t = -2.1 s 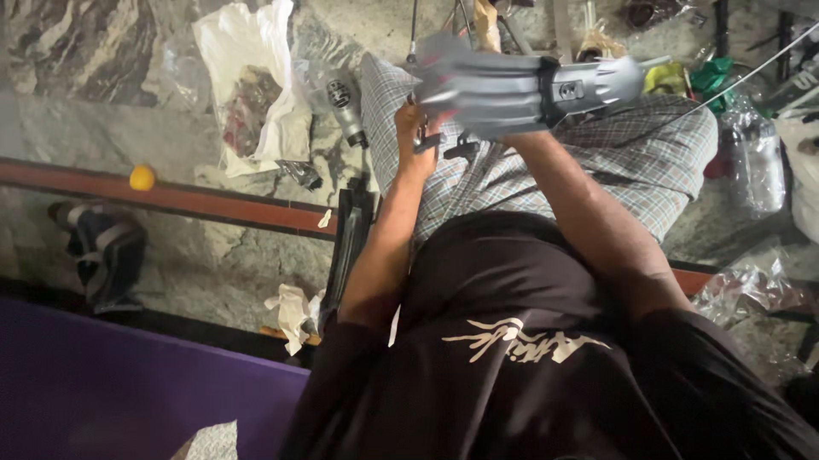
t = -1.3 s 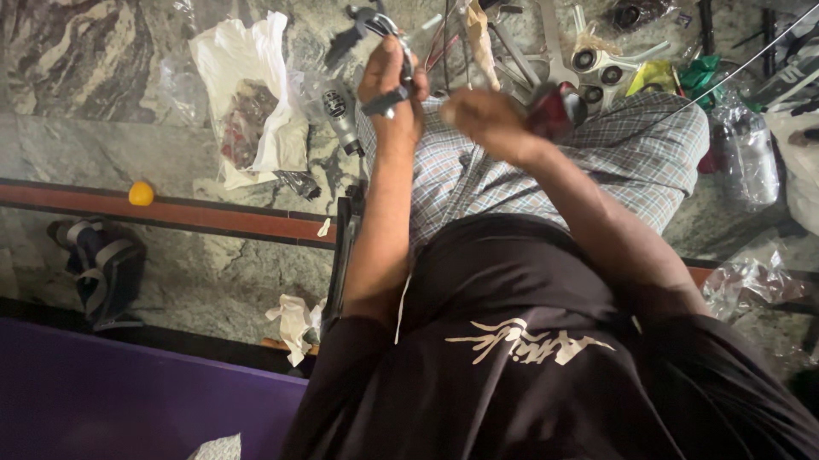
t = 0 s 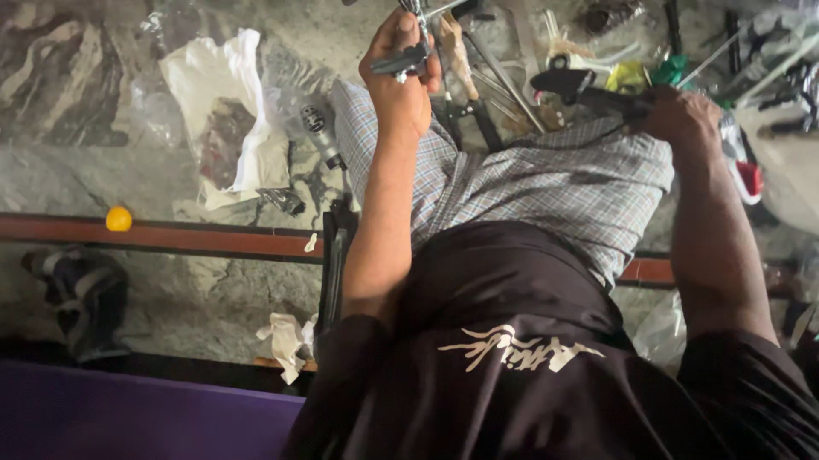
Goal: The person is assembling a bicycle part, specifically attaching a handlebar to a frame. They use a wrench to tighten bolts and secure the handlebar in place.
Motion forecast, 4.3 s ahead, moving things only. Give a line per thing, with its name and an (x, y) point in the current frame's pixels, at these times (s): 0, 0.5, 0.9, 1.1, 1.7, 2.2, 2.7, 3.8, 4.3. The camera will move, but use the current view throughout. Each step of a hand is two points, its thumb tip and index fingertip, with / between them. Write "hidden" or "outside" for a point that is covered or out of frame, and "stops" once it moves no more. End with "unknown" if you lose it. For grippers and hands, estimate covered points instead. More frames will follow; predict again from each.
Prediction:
black plastic mudguard: (627, 105) (672, 72) (637, 117) (625, 129) (610, 7) outside (589, 0) outside outside
bicycle brake caliper: (412, 31) (392, 0) (403, 15) (420, 12) outside outside outside outside outside
left hand: (409, 21)/(415, 5) (392, 10)/outside outside outside outside outside outside outside outside
right hand: (627, 129)/(650, 96) (665, 57)/(675, 57) (630, 76)/(616, 77) (606, 78)/(612, 85) outside outside outside outside outside

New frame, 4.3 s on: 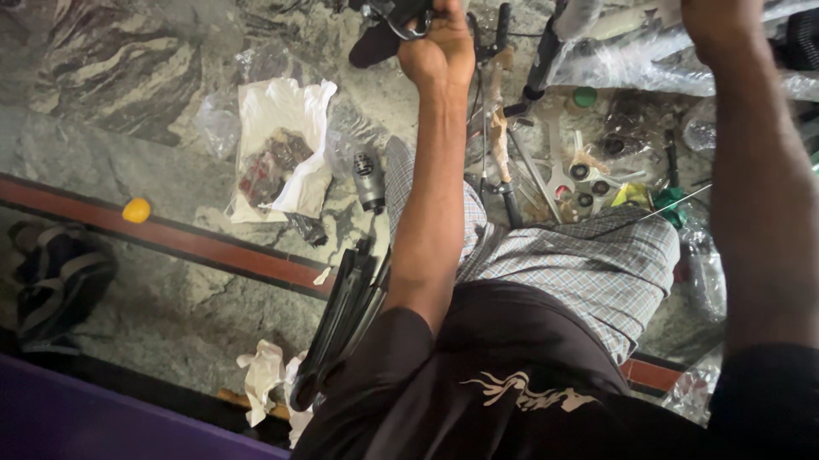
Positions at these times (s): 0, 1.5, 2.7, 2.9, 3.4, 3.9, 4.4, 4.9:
black plastic mudguard: (381, 38) hidden outside outside (485, 23) (587, 15) (720, 5) outside
bicycle brake caliper: (403, 19) hidden (544, 10) (556, 15) (546, 21) stops
left hand: (414, 6)/outside outside (552, 29)/(550, 17) (548, 15)/(556, 18) (533, 19)/(547, 11) (520, 8)/(550, 13) (543, 14)/(564, 21) (525, 17)/(550, 20)
right hand: (676, 12)/(689, 18) outside (532, 48)/outside (527, 25)/outside (565, 5)/outside (583, 16)/outside (634, 68)/(632, 68) (596, 87)/(595, 81)

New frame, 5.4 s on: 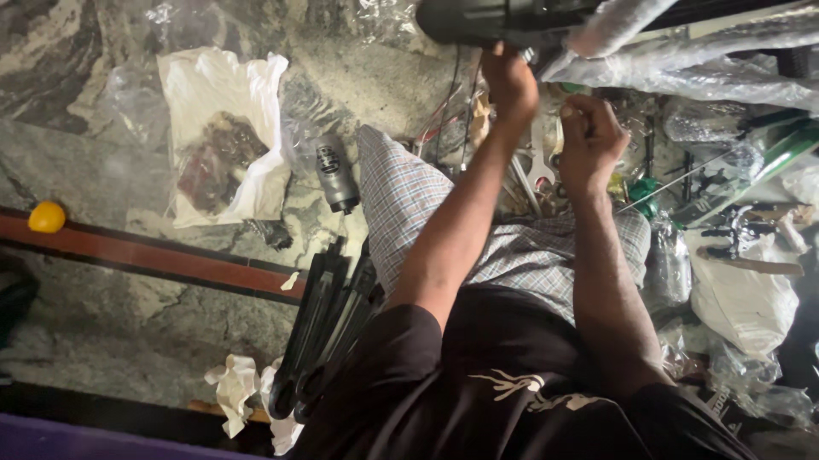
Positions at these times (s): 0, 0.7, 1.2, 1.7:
black plastic mudguard: (550, 15) (664, 20) (638, 35) (621, 46)
right hand: (568, 111)/(568, 101) (542, 20)/outside (593, 54)/(585, 53) (526, 67)/(523, 48)

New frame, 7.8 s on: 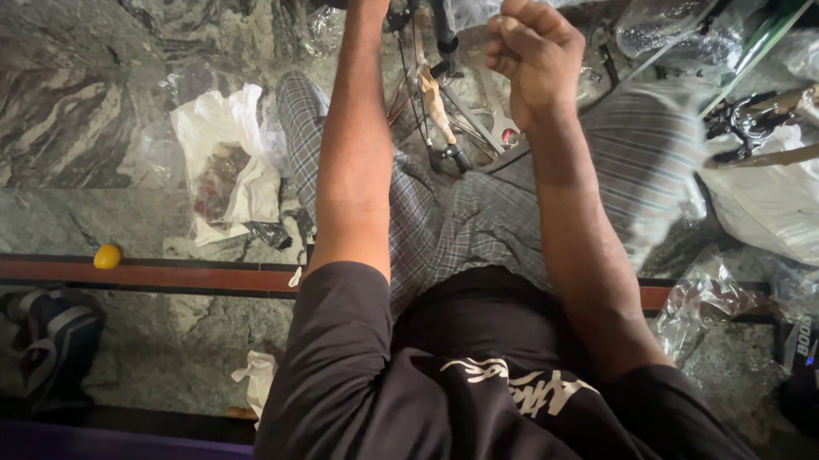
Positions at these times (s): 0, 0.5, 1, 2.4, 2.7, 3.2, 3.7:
right hand: (505, 28)/(501, 18) (488, 17)/(485, 9) outside outside outside outside outside

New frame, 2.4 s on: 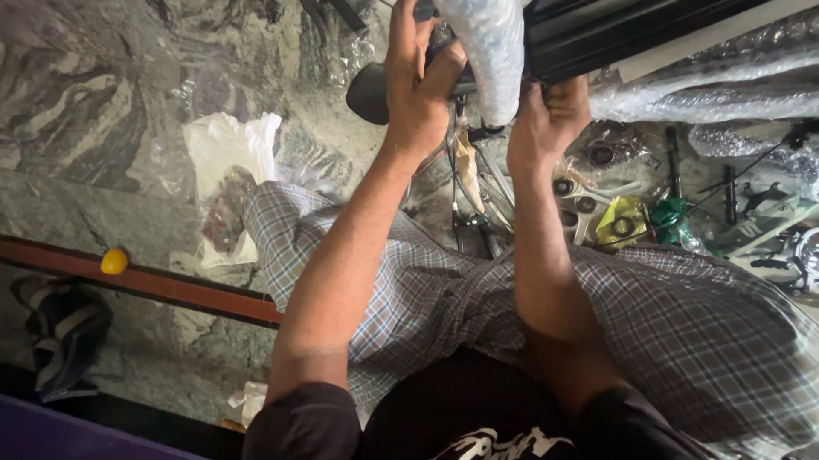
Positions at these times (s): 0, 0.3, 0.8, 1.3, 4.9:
bicycle brake caliper: (442, 33) (442, 33) (442, 23) (445, 16) hidden
right hand: (533, 70)/(544, 53) (530, 74)/(513, 78) (526, 67)/(522, 70) (528, 77)/(520, 69) (504, 244)/(507, 245)

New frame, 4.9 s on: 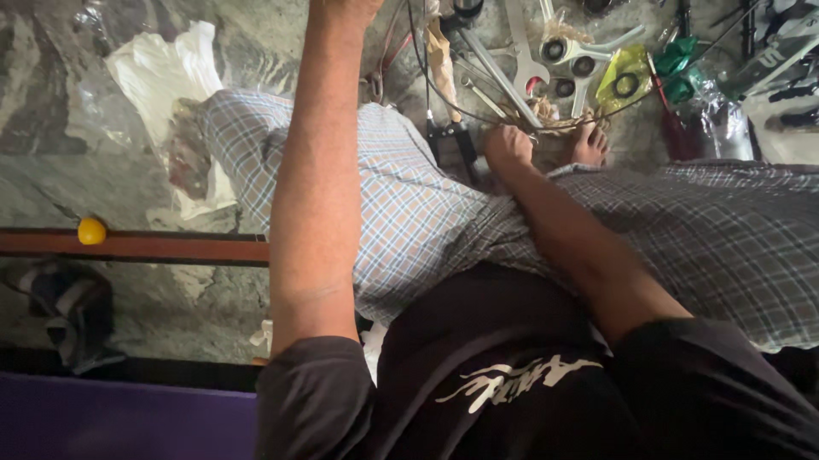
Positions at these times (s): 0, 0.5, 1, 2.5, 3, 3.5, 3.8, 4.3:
small silver open-ended wrench: (486, 102) (491, 93) (501, 73) (514, 23) (503, 15) (510, 16) outside outside
right hand: (494, 138)/(497, 139) (484, 137)/(491, 133) (496, 70)/(489, 63) (513, 32)/(493, 23) (504, 30)/(496, 43) (519, 48)/(515, 9) (531, 25)/outside outside

